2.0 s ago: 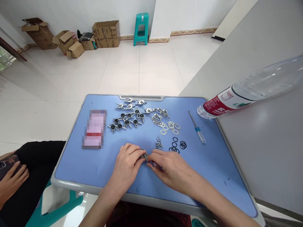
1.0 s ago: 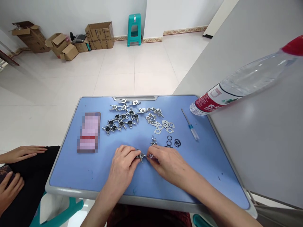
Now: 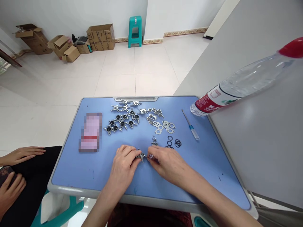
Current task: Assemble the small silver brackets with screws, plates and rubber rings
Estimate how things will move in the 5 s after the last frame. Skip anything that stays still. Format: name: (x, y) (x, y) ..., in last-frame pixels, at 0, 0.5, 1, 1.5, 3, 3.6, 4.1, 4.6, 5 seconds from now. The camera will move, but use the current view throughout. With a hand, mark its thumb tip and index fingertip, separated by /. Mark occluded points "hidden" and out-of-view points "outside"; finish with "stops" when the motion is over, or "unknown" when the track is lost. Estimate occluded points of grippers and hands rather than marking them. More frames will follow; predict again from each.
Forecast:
small thin screwdriver: (152, 156) (162, 153) (157, 157) (150, 158) (152, 160) (150, 165) (150, 159) stops
left hand: (138, 156)/(142, 154) (139, 160)/(143, 158) (139, 162)/(143, 156) (137, 161)/(137, 161) (138, 161)/(140, 160) stops
right hand: (153, 158)/(152, 163) (157, 155)/(157, 161) (153, 160)/(153, 163) (147, 162)/(145, 162) (147, 164)/(146, 165) (147, 165)/(148, 171) (151, 159)/(151, 164) stops

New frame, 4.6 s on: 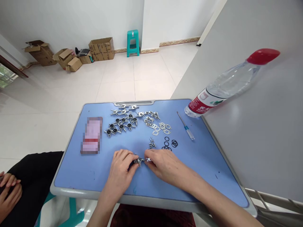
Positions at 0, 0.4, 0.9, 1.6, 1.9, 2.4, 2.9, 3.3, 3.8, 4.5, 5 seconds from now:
small thin screwdriver: (148, 160) (148, 160) (157, 150) (154, 151) (152, 152) (149, 154) (149, 152) (153, 146) (152, 153) (146, 156) (145, 154)
tiny silver screw: hidden hidden hidden (148, 149) (144, 154) (139, 158) (139, 158) hidden hidden hidden hidden
right hand: (149, 160)/(150, 164) (149, 160)/(150, 164) (154, 152)/(154, 155) (150, 149)/(149, 150) (146, 153)/(143, 156) (141, 157)/(139, 161) (141, 157)/(141, 161) (149, 142)/(152, 152) (150, 144)/(148, 151) (145, 155)/(143, 162) (144, 153)/(143, 160)

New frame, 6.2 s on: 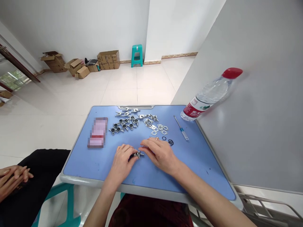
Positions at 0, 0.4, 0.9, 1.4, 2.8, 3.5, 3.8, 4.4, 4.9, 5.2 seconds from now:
small thin screwdriver: (143, 148) (142, 149) (142, 150) (142, 148) (153, 137) (158, 138) (155, 147) hidden hidden hidden
left hand: (137, 155)/(138, 155) (137, 155)/(138, 156) (137, 154)/(138, 156) (137, 155)/(138, 156) (133, 155)/(136, 147) (138, 155)/(142, 143) (137, 153)/(141, 146) (137, 152)/(140, 152) stops
right hand: (142, 147)/(139, 146) (141, 148)/(137, 147) (141, 147)/(136, 145) (142, 148)/(134, 143) (153, 132)/(150, 128) (157, 132)/(153, 128) (151, 140)/(147, 140) (145, 152)/(144, 153) (145, 152)/(144, 154) (146, 153)/(144, 156)

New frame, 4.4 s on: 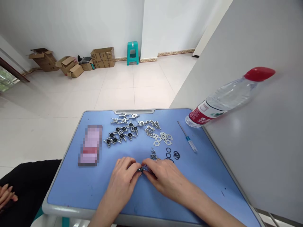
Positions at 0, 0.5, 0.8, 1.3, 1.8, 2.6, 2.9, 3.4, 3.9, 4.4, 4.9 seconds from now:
left hand: (138, 170)/(142, 170) (138, 170)/(143, 169) (136, 169)/(141, 170) (136, 169)/(142, 171) (135, 169)/(142, 170) (134, 170)/(139, 161) (137, 169)/(141, 164) (137, 169)/(143, 169) (137, 170)/(142, 169) (138, 171)/(143, 172) (135, 171)/(143, 161)
right hand: (147, 169)/(145, 170) (147, 169)/(146, 172) (148, 170)/(146, 175) (150, 168)/(147, 171) (147, 169)/(144, 175) (149, 158)/(142, 155) (149, 172)/(146, 171) (149, 169)/(146, 171) stops

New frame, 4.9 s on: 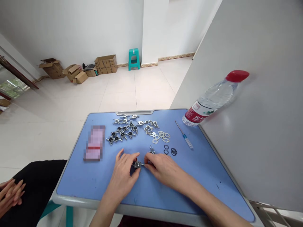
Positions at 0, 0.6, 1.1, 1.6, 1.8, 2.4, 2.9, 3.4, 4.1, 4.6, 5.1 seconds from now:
small thin screwdriver: hidden (140, 160) (138, 161) (135, 162) (135, 161) (153, 157) hidden hidden hidden hidden hidden
left hand: (135, 166)/(141, 156) (136, 165)/(138, 151) (135, 165)/(137, 149) (135, 165)/(139, 152) (136, 165)/(139, 153) (136, 167)/(138, 165) (136, 165)/(139, 171) (136, 164)/(138, 170) (139, 167)/(141, 176) (138, 167)/(141, 175) (137, 166)/(138, 173)
right hand: (148, 164)/(146, 165) (143, 160)/(134, 154) (138, 162)/(132, 161) (138, 162)/(126, 159) (138, 162)/(126, 158) (146, 158)/(145, 160) (146, 166)/(144, 166) (149, 164)/(149, 173) (149, 167)/(150, 172) (150, 158)/(152, 165) (161, 151)/(156, 154)

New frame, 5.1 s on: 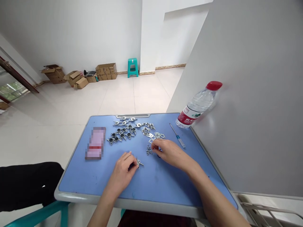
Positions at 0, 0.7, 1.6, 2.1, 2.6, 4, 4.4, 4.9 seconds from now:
tiny silver screw: hidden (150, 151) (141, 155) (141, 156) (139, 159) (139, 161) stops
right hand: (157, 149)/(153, 152) (155, 152)/(152, 156) (146, 156)/(140, 158) (144, 155)/(140, 158) (143, 159)/(139, 162) (142, 159)/(139, 164) (143, 159)/(139, 160) (143, 159)/(139, 164)

